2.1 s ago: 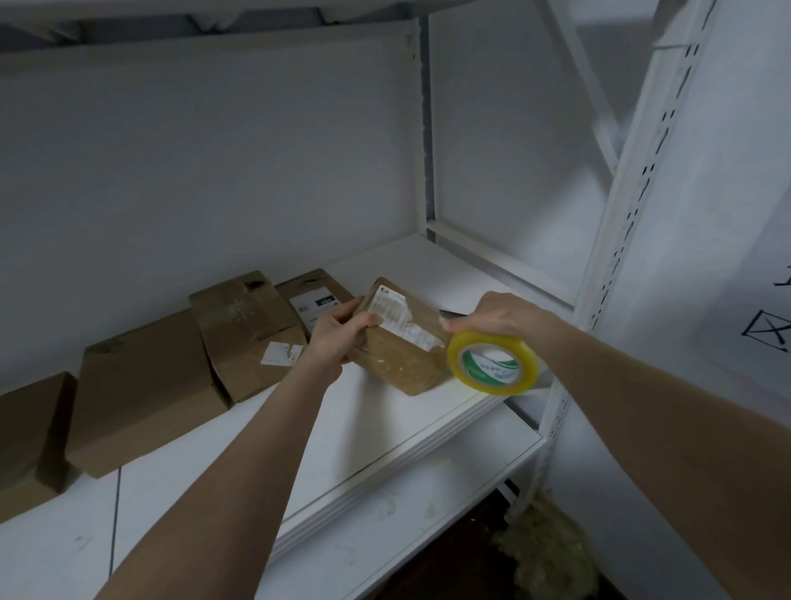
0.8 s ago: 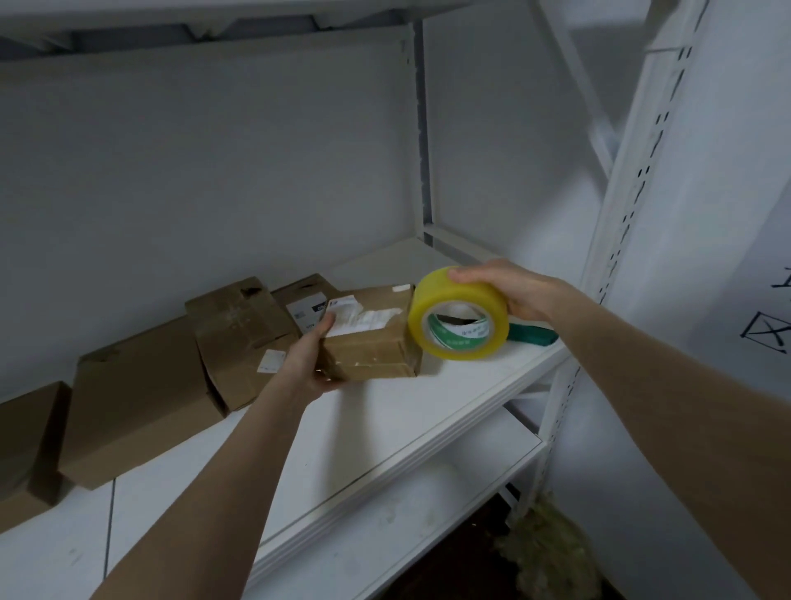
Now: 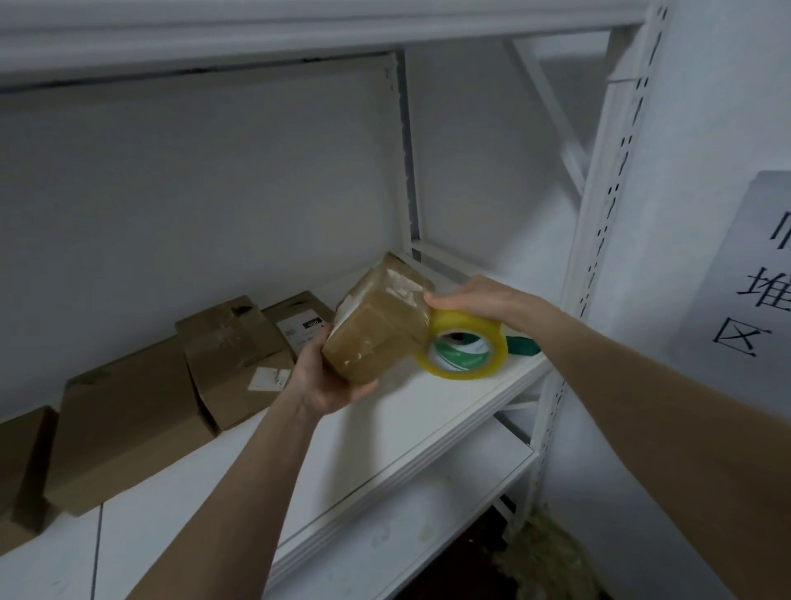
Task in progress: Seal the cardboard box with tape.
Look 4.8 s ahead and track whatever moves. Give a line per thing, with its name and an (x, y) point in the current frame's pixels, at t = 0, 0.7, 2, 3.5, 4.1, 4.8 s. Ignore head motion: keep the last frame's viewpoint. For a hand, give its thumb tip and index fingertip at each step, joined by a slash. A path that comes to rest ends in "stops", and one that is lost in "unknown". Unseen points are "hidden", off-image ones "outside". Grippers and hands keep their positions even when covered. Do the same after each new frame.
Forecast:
small taped cardboard box: (377, 319) (370, 375) (367, 369) (369, 394) (379, 375) (373, 363)
yellow tape roll: (461, 344) (433, 350) (462, 379) (446, 376) (452, 343) (459, 332)
left hand: (335, 327)/(366, 334) (396, 353)/(362, 316) (338, 347)/(337, 326) (398, 414)/(382, 340) (414, 392)/(388, 312) (395, 368)/(369, 306)
right hand: (420, 296)/(443, 317) (362, 326)/(398, 311) (405, 343)/(440, 349) (403, 340)/(427, 350) (403, 313)/(427, 318) (404, 302)/(436, 301)

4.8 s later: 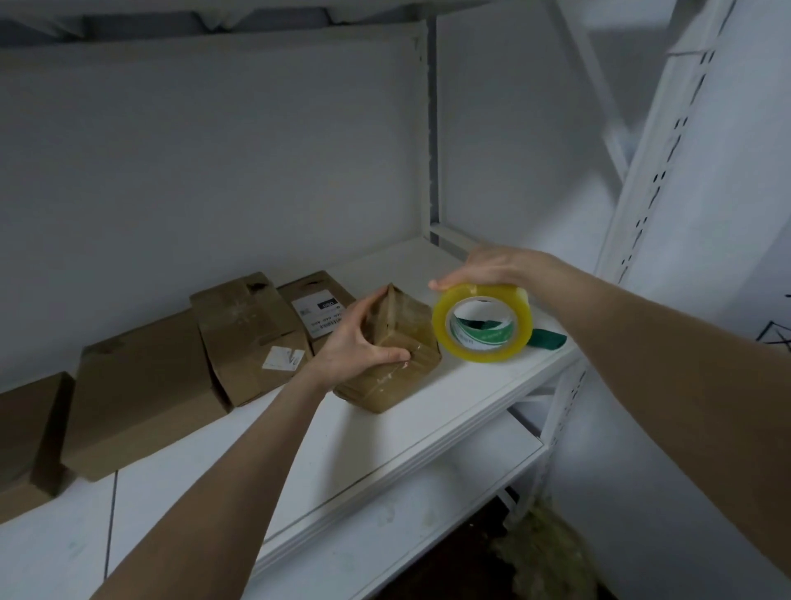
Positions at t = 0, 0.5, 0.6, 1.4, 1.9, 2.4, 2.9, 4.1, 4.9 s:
small taped cardboard box: (391, 349) (374, 348) (370, 349) (379, 349) (380, 349) (381, 348) (379, 349) (381, 344) (385, 343)
yellow tape roll: (482, 322) (462, 359) (455, 355) (450, 331) (466, 343) (466, 342) (470, 350) (456, 343) (457, 349)
green utility knife: (536, 336) (536, 336) (536, 336) (536, 336) (536, 336) (536, 336) hidden (502, 272) (406, 270)
left hand: (415, 355)/(389, 290) (382, 359)/(366, 289) (378, 356)/(357, 290) (381, 287)/(384, 268) (394, 293)/(395, 277) (389, 293)/(392, 275) (390, 294)/(391, 276) (406, 285)/(401, 279) (406, 311)/(380, 289)
right hand: (426, 287)/(458, 288) (405, 320)/(439, 318) (397, 319)/(430, 316) (385, 306)/(415, 297) (415, 311)/(438, 309) (429, 296)/(446, 306) (425, 306)/(451, 314) (485, 282)/(499, 286) (417, 304)/(436, 306)

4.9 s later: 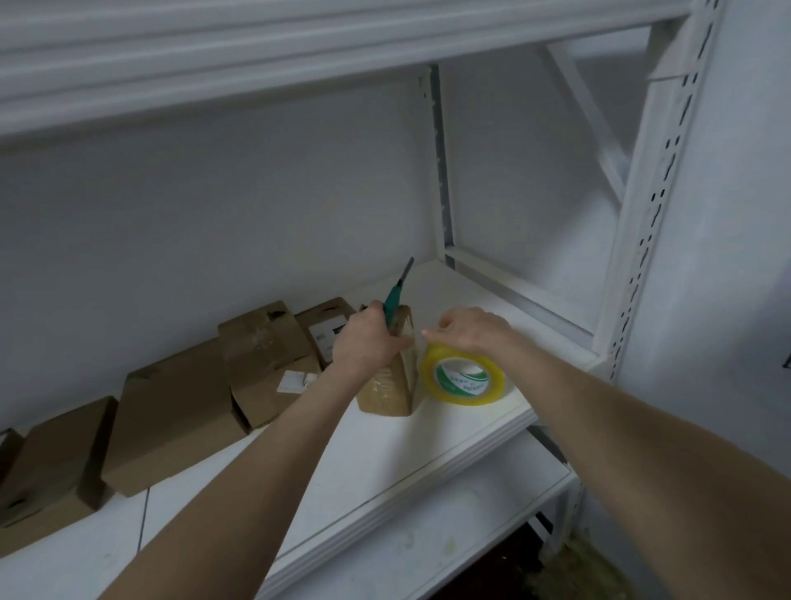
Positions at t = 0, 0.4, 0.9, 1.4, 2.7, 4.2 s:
small taped cardboard box: (389, 367) (385, 363) (385, 359) (377, 346) stops
yellow tape roll: (463, 372) (466, 379) (461, 380) (459, 381) (471, 376) (491, 353)
green utility knife: (393, 301) (391, 303) (389, 296) (396, 377) (393, 395) (430, 395)
left hand: (407, 336)/(383, 316) (395, 344)/(378, 316) (389, 309)/(379, 312) (389, 378)/(397, 388) (382, 409)/(388, 423) (460, 316)/(462, 325)
right hand: (419, 329)/(442, 330) (426, 349)/(440, 354) (421, 342)/(439, 345) (424, 342)/(443, 342) (434, 335)/(454, 336) (464, 335)/(475, 308)

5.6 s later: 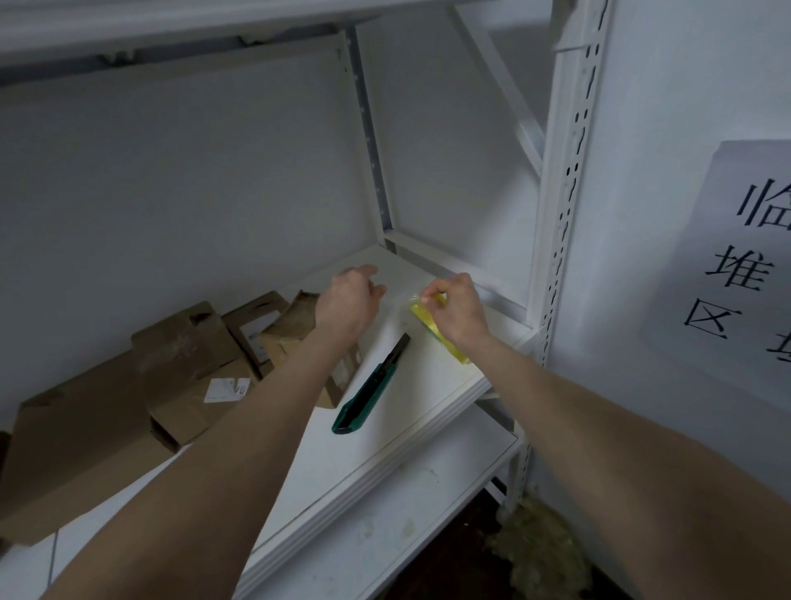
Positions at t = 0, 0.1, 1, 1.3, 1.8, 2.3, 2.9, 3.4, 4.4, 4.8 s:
small taped cardboard box: (303, 344) (303, 344) (303, 344) (303, 344) (303, 344) (316, 352) (334, 348) (343, 387) (342, 397) (339, 395)
yellow tape roll: (438, 329) (431, 310) (479, 319) (468, 321) stops
green utility knife: (370, 387) (370, 387) (392, 356) (408, 349) (388, 355) stops
left hand: (377, 281)/(371, 268) (368, 273)/(371, 264) (383, 377)/(379, 364) (411, 344)/(401, 338) (369, 289)/(373, 274) (347, 332)/(295, 296) (308, 326)/(304, 341) (294, 367)/(304, 374) (266, 359)/(270, 360) (270, 358)/(274, 360)
right hand: (426, 297)/(423, 298) (432, 294)/(427, 296) (437, 329)/(429, 331) (430, 332)/(427, 341) (389, 304)/(388, 284) (320, 295)/(354, 299) (352, 314)/(351, 330) (336, 349)/(369, 332) (282, 367)/(300, 331) (280, 365)/(299, 330)

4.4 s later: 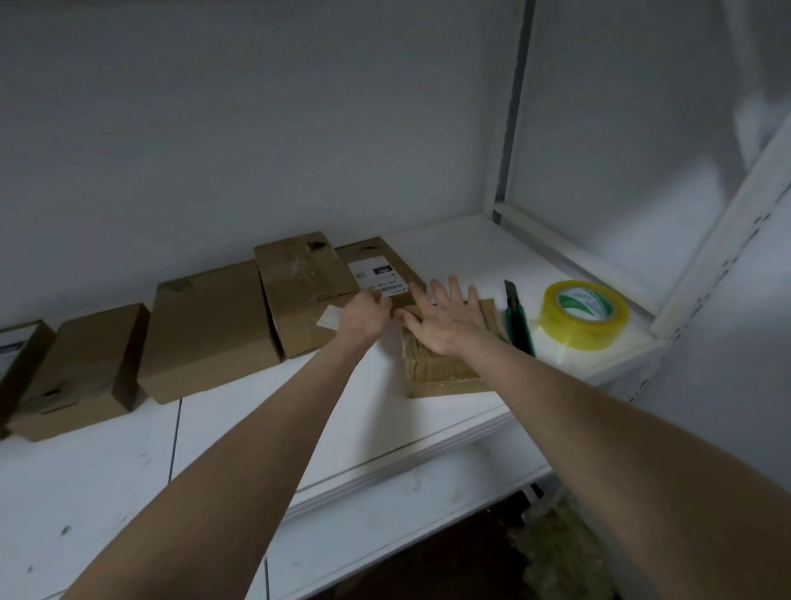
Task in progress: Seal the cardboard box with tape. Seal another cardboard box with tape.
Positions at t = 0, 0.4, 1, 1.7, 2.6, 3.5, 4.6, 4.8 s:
small taped cardboard box: (450, 353) (448, 350) (446, 355) (440, 351) outside outside outside hidden
left hand: (386, 297)/(384, 300) (388, 297)/(387, 300) (389, 297)/(391, 304) (417, 319)/(409, 321) outside outside (276, 308)/(288, 300) (324, 296)/(337, 284)
right hand: (398, 309)/(415, 279) (397, 307)/(415, 278) (397, 310)/(412, 282) (460, 319)/(480, 323) outside/(9, 315) outside (318, 313)/(326, 297) (375, 302)/(387, 294)

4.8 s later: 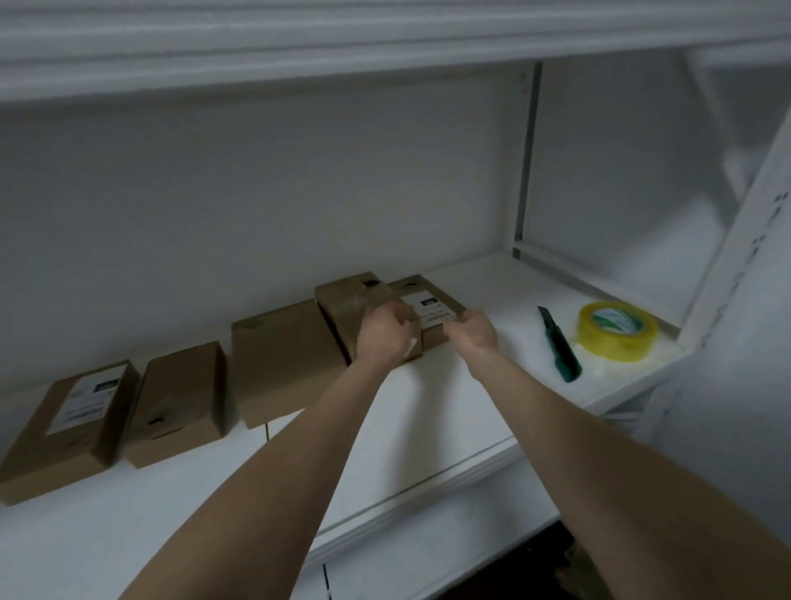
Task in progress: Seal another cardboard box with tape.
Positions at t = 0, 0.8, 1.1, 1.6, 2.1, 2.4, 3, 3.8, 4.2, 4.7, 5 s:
flat cardboard box with 060 label: (429, 310) (432, 310) (453, 294) (474, 356) (476, 389) (486, 400) (487, 404) (487, 407) (491, 409) stops
left hand: (401, 322)/(408, 312) (408, 314)/(399, 303) (439, 273)/(405, 266) (467, 319)/(450, 307) (469, 335)/(471, 325) (464, 340)/(472, 336) (473, 335)/(481, 340) (474, 338)/(477, 340) (472, 343)/(475, 345) (476, 338)/(475, 338) (474, 340)/(475, 339)
right hand: (445, 324)/(450, 319) (445, 305)/(454, 317) (482, 321)/(480, 317) (506, 324)/(507, 317) (494, 348)/(493, 349) (497, 355)/(490, 352) (497, 357)/(487, 353) (495, 359)/(486, 354) (495, 360)/(487, 357) (488, 352)/(486, 339) (477, 350)/(481, 350)

